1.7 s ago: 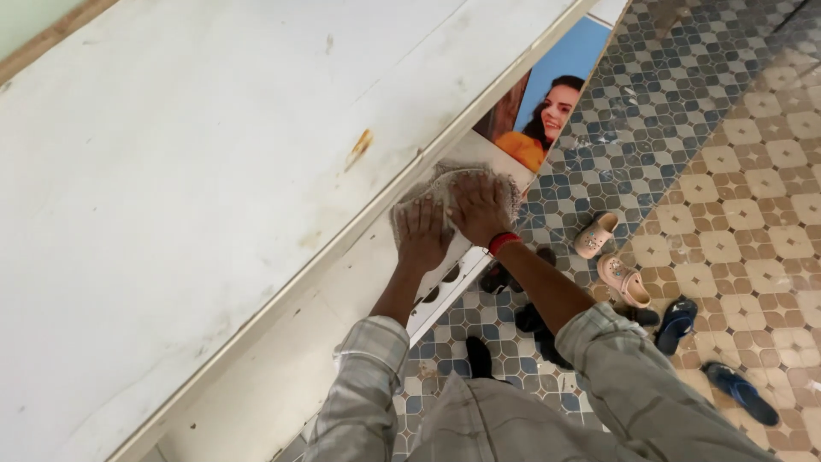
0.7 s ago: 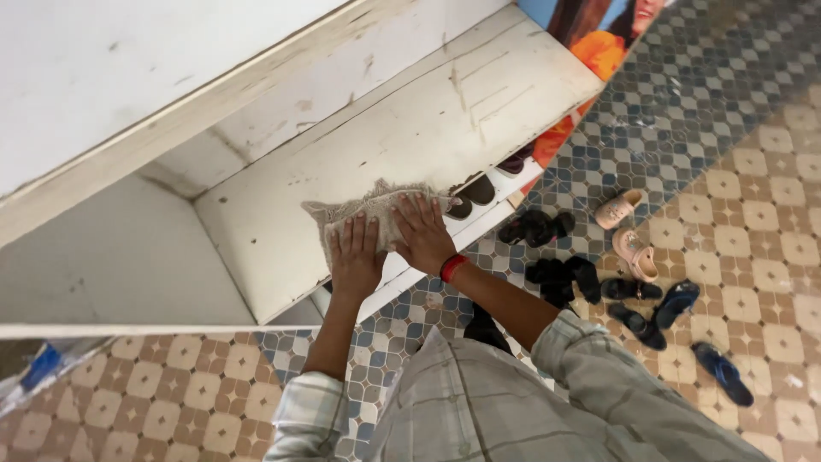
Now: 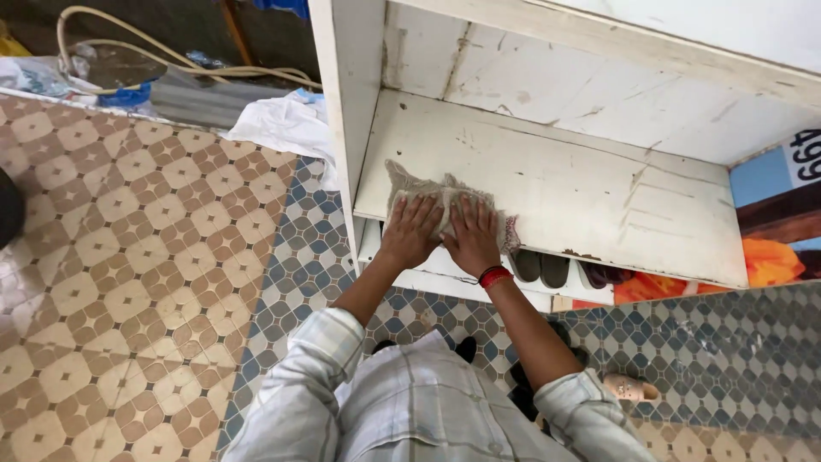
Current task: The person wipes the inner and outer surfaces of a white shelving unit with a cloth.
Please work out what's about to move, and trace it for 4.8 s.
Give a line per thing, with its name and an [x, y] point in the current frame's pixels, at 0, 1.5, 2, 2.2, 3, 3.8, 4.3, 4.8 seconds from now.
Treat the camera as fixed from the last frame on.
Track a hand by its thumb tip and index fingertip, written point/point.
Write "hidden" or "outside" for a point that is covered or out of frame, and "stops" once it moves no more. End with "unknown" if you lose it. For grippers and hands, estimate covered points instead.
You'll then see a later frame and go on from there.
beige fringed cloth: [446, 208] [452, 186] [439, 188] [440, 174] [537, 200] [610, 188] [653, 207] [679, 215]
left hand: [442, 240]/[440, 206] [443, 222]/[440, 187] [431, 220]/[422, 188] [443, 214]/[432, 182] [533, 237]/[524, 201] [607, 231]/[600, 193] [638, 222]/[640, 195] [663, 232]/[675, 203]
right hand: [443, 236]/[453, 204] [457, 196]/[456, 171] [453, 206]/[448, 182] [446, 194]/[446, 170] [544, 211]/[544, 187] [617, 211]/[617, 187] [661, 229]/[663, 206] [688, 227]/[692, 205]

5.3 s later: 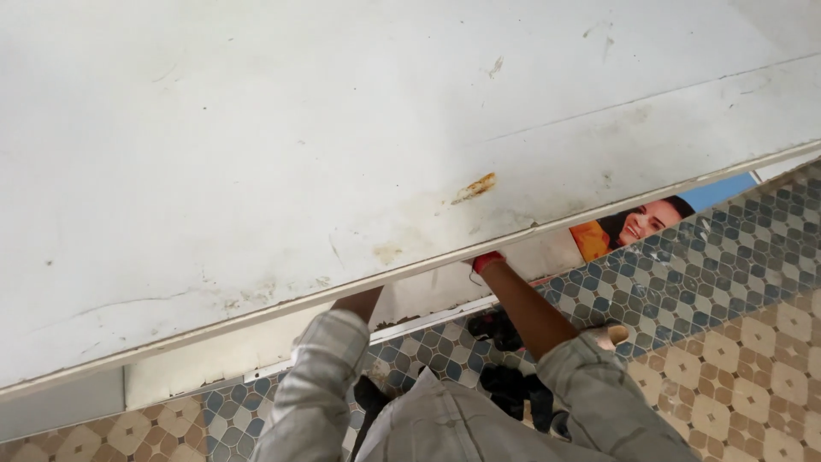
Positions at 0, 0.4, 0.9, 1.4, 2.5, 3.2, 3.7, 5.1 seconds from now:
beige fringed cloth: [437, 248] [406, 247] [367, 245] [323, 263] [270, 298] [205, 294] [215, 274] [126, 427]
left hand: [400, 225]/[393, 205] [378, 249]/[377, 241] [376, 279]/[357, 249] [325, 285]/[307, 255] [267, 327]/[257, 295] [221, 338]/[201, 309] [219, 310]/[203, 281] [84, 418]/[100, 393]
right hand: [443, 236]/[445, 213] [385, 238]/[391, 208] [376, 251]/[368, 225] [334, 271]/[330, 245] [284, 319]/[276, 292] [226, 305]/[216, 281] [241, 287]/[225, 261] [141, 392]/[139, 392]

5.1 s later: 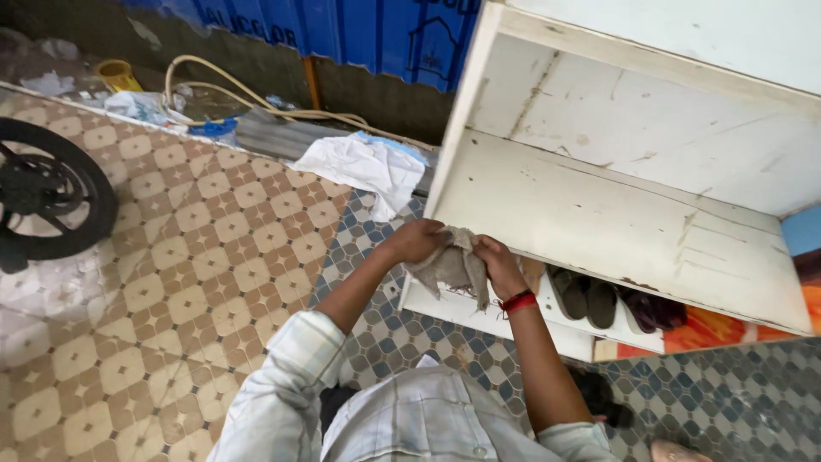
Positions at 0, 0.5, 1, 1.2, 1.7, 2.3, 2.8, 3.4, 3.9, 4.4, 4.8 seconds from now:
beige fringed cloth: [452, 264] [482, 158] [604, 10] outside outside [534, 28] [445, 78] [477, 138] [450, 215] [451, 200] [480, 152]
left hand: [450, 237]/[447, 229] [435, 112]/[463, 100] outside [541, 5]/[584, 5] [544, 1]/outside [482, 50]/[517, 15] [429, 86]/[438, 71] [449, 142]/[461, 124] [429, 201]/[430, 196] [426, 159]/[440, 169] [430, 134]/[447, 117]
right hand: [477, 245]/[467, 245] [522, 169]/[538, 159] outside [562, 47]/[591, 15] [555, 39]/[590, 31] [481, 78]/[501, 50] [404, 93]/[418, 73] [446, 148]/[451, 120] [423, 191]/[439, 178] [438, 198]/[447, 202] [457, 144]/[471, 139]

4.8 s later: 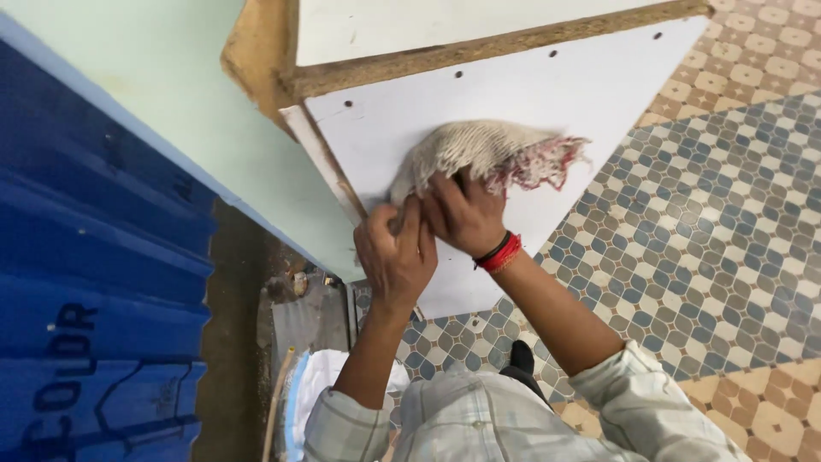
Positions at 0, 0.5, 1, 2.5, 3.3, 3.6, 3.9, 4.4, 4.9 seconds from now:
beige fringed cloth: [477, 154] [446, 232] [479, 184] [435, 219] [453, 187] [453, 132] [490, 145] [489, 187] [537, 103]
left hand: [426, 220]/[415, 194] [439, 255]/[432, 233] [454, 215]/[452, 197] [418, 267]/[397, 236] [447, 241]/[441, 225] [433, 155]/[413, 139] [461, 200]/[460, 160] [468, 228]/[460, 205] [514, 159]/[503, 132]
right hand: [426, 193]/[438, 170] [446, 258]/[448, 234] [483, 207]/[504, 180] [426, 260]/[419, 234] [464, 228]/[447, 201] [488, 151]/[474, 112] [502, 182]/[514, 141] [493, 222]/[498, 196] [538, 134]/[549, 93]

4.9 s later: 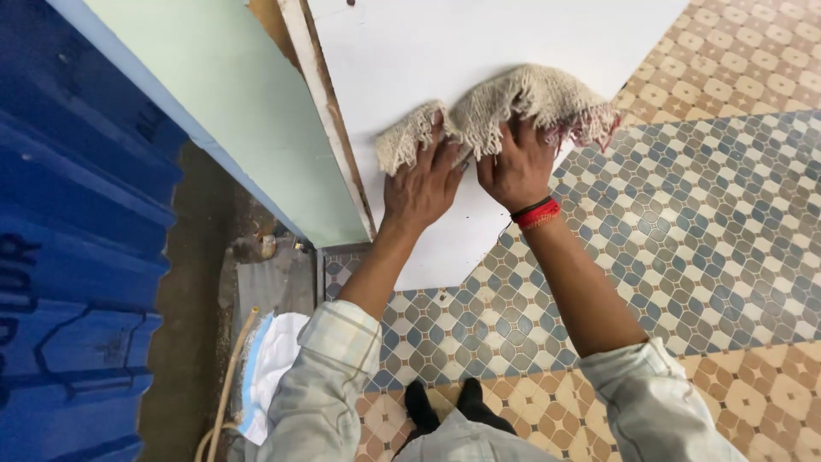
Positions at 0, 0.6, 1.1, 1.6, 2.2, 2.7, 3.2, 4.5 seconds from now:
beige fringed cloth: [488, 113] [490, 171] [496, 163] [459, 141] [445, 210] [457, 234] [443, 229] [431, 261]
left hand: [460, 165]/[453, 137] [467, 194]/[459, 190] [471, 187]/[472, 173] [442, 167]/[434, 153] [436, 225]/[431, 208] [446, 249]/[444, 239] [443, 246]/[436, 243] [409, 252]/[417, 245]
right hand: [485, 144]/[497, 106] [498, 180]/[501, 163] [499, 181]/[507, 168] [460, 175]/[457, 157] [444, 227]/[443, 216] [450, 253]/[451, 242] [447, 248]/[452, 234] [437, 262]/[440, 257]

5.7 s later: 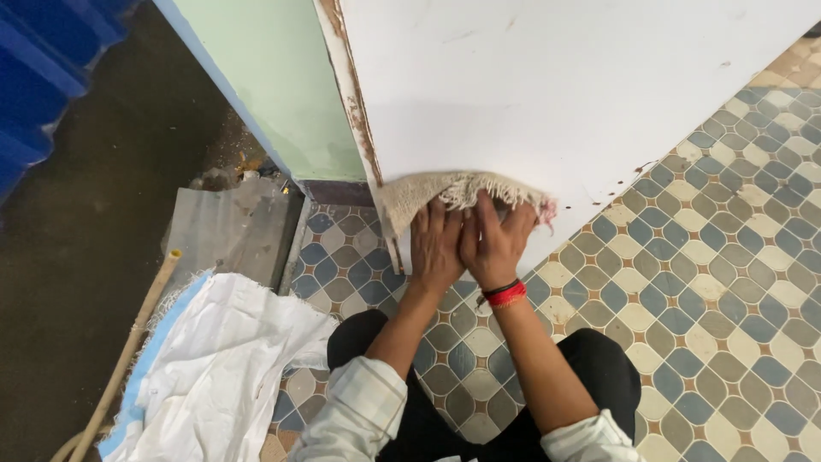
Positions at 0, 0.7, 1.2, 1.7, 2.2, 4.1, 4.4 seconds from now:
beige fringed cloth: [462, 191] [505, 134] [479, 152] [535, 64] [513, 158] hidden hidden
left hand: [467, 225]/[459, 207] [490, 189]/[486, 140] [466, 200]/[461, 162] [491, 141]/[497, 63] [505, 217]/[500, 156] unknown
right hand: [475, 214]/[481, 192] [512, 168]/[526, 128] [485, 186]/[493, 151] [527, 127]/[564, 76] [525, 203]/[535, 175] unknown

